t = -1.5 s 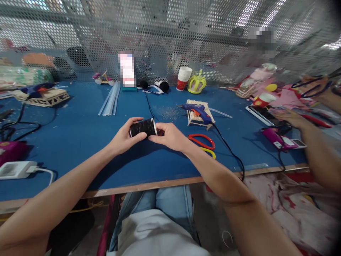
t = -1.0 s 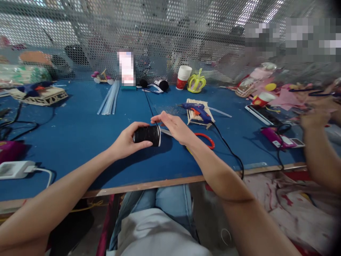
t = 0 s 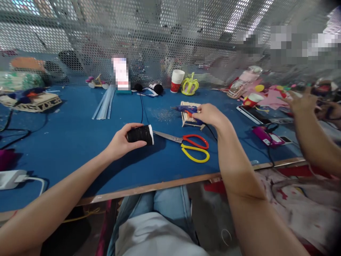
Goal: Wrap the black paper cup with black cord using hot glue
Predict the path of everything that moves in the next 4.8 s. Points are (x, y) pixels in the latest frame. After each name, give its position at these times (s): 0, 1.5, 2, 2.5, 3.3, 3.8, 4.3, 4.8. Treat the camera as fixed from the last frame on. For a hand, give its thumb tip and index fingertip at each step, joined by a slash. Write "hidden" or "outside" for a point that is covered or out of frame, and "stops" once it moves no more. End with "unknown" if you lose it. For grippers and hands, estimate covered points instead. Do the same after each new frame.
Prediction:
black cord-wrapped paper cup: (141, 135) (135, 131) (136, 131) (137, 131) stops
blue hot glue gun: (191, 111) (171, 125) stops
left hand: (146, 143)/(142, 126) (141, 137)/(136, 122) (141, 138)/(136, 122) (142, 140)/(139, 123) stops
right hand: (192, 115)/(195, 115) (168, 132)/(169, 133) (167, 132)/(169, 133) (167, 132)/(169, 131) (170, 130)/(175, 132) (170, 131)/(176, 133) (171, 131)/(176, 133) (170, 132)/(173, 133)

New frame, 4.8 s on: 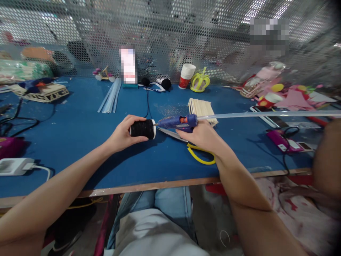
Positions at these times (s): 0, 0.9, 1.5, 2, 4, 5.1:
black cord-wrapped paper cup: (143, 129) (142, 129) (143, 130) (145, 132) (149, 139) (151, 144)
blue hot glue gun: (181, 122) (179, 125) (181, 122) (180, 119) (203, 109) (203, 109)
black cord: (148, 106) (148, 106) (148, 106) (148, 106) hidden (168, 105)
left hand: (148, 139)/(146, 121) (148, 136)/(144, 121) (148, 139)/(146, 121) (149, 142)/(148, 123) (151, 149)/(155, 131) (154, 155)/(153, 135)

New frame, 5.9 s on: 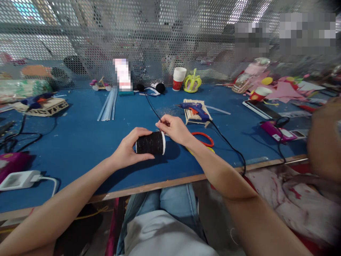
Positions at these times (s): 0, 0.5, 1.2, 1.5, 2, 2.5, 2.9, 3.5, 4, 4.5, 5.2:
black cord-wrapped paper cup: (151, 144) (149, 142) (146, 136) (145, 133) (143, 135) (151, 142) (147, 139) (145, 136) (140, 130) stops
blue hot glue gun: (196, 109) (196, 109) (196, 109) (196, 109) (196, 109) (196, 109) (195, 106) (194, 103) (178, 115) (174, 125) (175, 125)
black cord: (155, 112) (154, 112) (153, 112) (150, 111) (149, 112) (145, 114) (141, 108) stops
left hand: (153, 157)/(152, 134) (153, 155)/(151, 133) (151, 149)/(147, 128) (149, 145)/(145, 126) (148, 139)/(144, 125) (154, 150)/(152, 129) (151, 145)/(150, 130) (150, 143)/(146, 127) (145, 136)/(140, 122) stops
right hand: (156, 124)/(161, 128) (155, 126)/(160, 129) (162, 119)/(163, 122) (158, 125)/(159, 131) (155, 127)/(158, 134) (156, 117)/(147, 126) (179, 101)/(176, 105) (198, 112)/(200, 106) (173, 126)/(174, 127) (170, 132)/(170, 130) (171, 132)/(172, 131)

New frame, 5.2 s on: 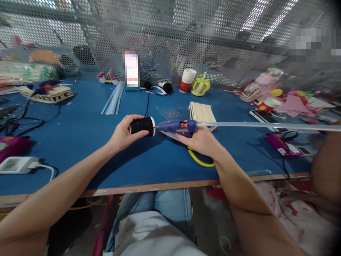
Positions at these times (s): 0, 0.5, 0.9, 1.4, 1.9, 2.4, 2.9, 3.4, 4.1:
left hand: (147, 132)/(143, 119) (147, 133)/(144, 119) (149, 137)/(147, 121) (149, 139)/(150, 124) (150, 141)/(151, 126) (150, 138)/(149, 123) (149, 135)/(146, 121) (148, 133)/(144, 120) (150, 138)/(149, 122)

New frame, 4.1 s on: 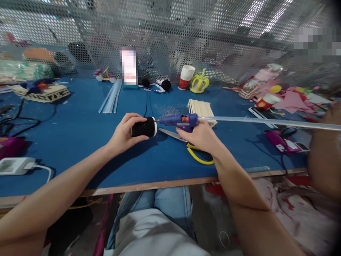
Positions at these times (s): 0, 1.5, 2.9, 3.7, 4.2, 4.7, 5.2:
black cord-wrapped paper cup: (144, 127) (144, 128) (148, 140) (150, 139) (150, 140) (148, 137) (147, 130)
blue hot glue gun: (182, 121) (198, 108) (202, 110) stops
black cord: (147, 104) (147, 104) (166, 115) (158, 108) (158, 108) (156, 109) (153, 107)
left hand: (148, 137)/(147, 121) (148, 135)/(145, 120) (153, 145)/(151, 132) (152, 153)/(153, 130) (152, 153)/(153, 130) (152, 150)/(150, 127) (150, 142)/(148, 120)
right hand: (177, 129)/(179, 130) (198, 109)/(205, 114) (166, 109)/(171, 113) (156, 120)/(163, 124) (155, 122)/(162, 125) (157, 120)/(163, 128) (155, 124)/(155, 130)

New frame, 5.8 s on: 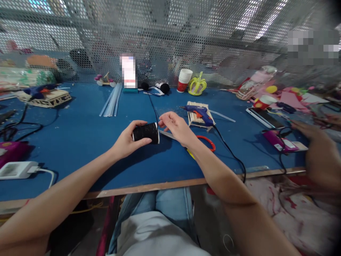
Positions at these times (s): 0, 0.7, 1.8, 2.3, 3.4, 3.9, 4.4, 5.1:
black cord-wrapped paper cup: (146, 133) (151, 142) (143, 129) (137, 127) (136, 126) (138, 126) (141, 128) (141, 129)
blue hot glue gun: (199, 112) (199, 112) (195, 92) (174, 118) (172, 127) (173, 126) (174, 123) (175, 123)
black cord: (155, 112) (148, 110) (146, 105) stops
left hand: (151, 140)/(146, 125) (155, 152)/(156, 133) (148, 138)/(144, 120) (143, 133)/(139, 119) (142, 130)/(138, 119) (143, 134)/(139, 118) (145, 137)/(143, 121) (145, 138)/(145, 122)
right hand: (162, 115)/(159, 121) (160, 115)/(149, 130) (192, 106)/(193, 106) (168, 128)/(169, 131) (168, 133)/(168, 132) (168, 133)/(168, 130) (170, 131)/(169, 129) (171, 131)/(170, 129)

